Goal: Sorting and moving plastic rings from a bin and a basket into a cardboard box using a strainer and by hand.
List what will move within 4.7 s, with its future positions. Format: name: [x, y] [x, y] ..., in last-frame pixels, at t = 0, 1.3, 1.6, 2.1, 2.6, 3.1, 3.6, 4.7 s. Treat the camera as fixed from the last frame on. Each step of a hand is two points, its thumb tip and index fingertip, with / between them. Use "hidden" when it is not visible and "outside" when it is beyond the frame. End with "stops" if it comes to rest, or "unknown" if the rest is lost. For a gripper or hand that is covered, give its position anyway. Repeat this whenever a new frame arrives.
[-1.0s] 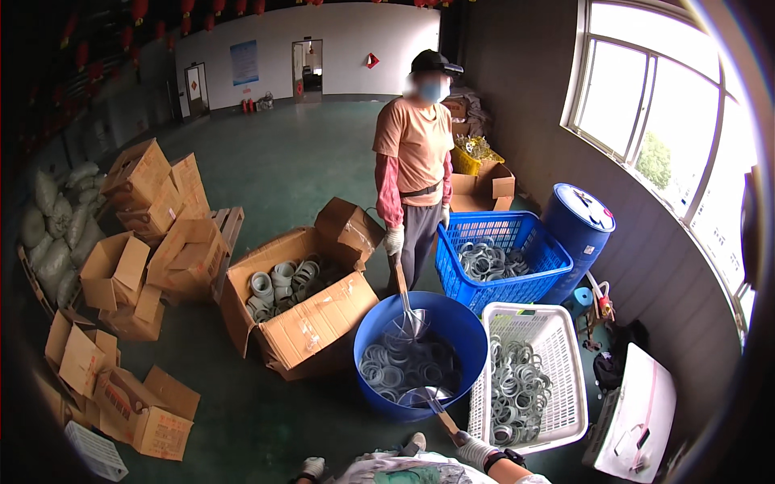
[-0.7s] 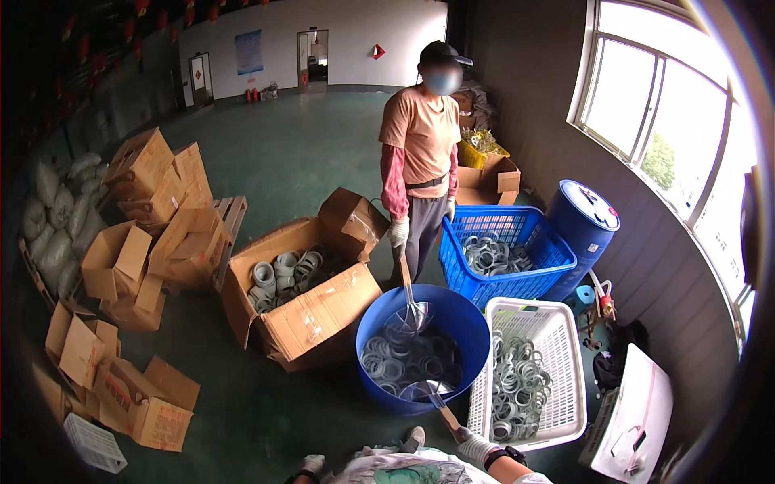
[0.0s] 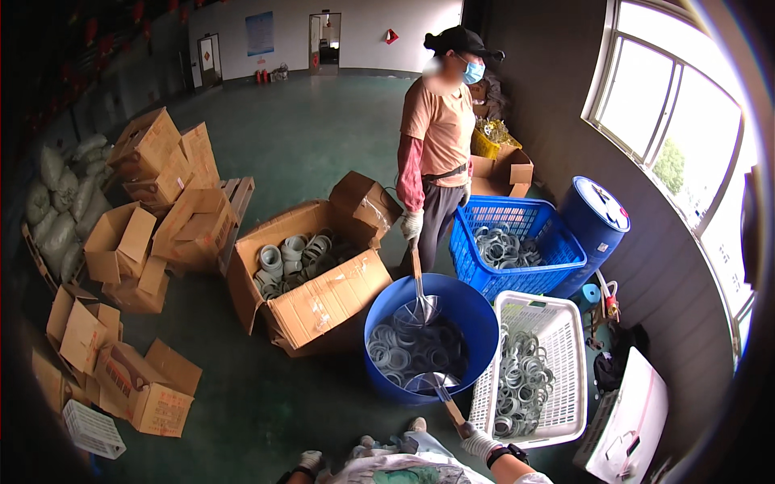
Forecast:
metal strainer with wooden handle: [443, 394] [467, 343] [470, 331] [469, 318] [464, 323] [467, 327] [462, 355] [453, 358]
left hand: [325, 456]/[324, 455] [358, 467]/[355, 464] [363, 446]/[357, 447] [364, 453]/[360, 451] [369, 460]/[366, 458] [370, 448]/[367, 447] [370, 450]/[369, 449] [366, 460]/[365, 459]
right hand: [463, 434]/[464, 429] [508, 355]/[499, 354] [501, 344]/[489, 338] [504, 319]/[500, 317] [486, 328]/[486, 324] [490, 329]/[484, 329] [489, 365]/[490, 366] [483, 377]/[481, 374]

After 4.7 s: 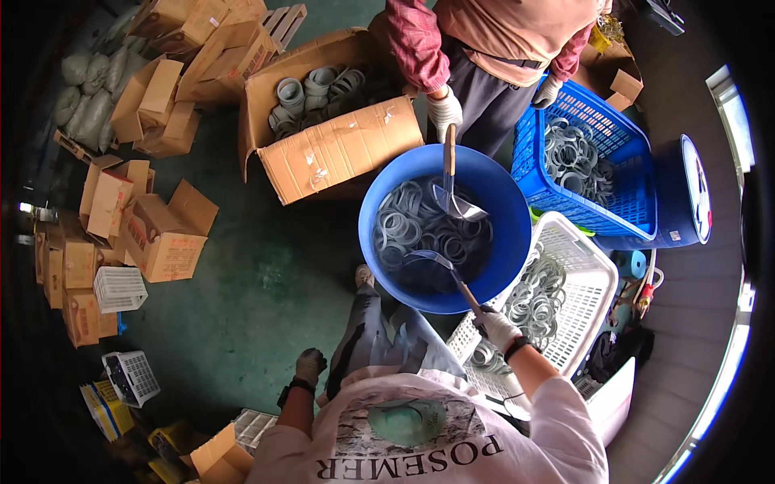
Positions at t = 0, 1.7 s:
metal strainer with wooden handle: [453, 275] [433, 254]
right hand: [473, 318]/[473, 310] [459, 292]/[460, 294]

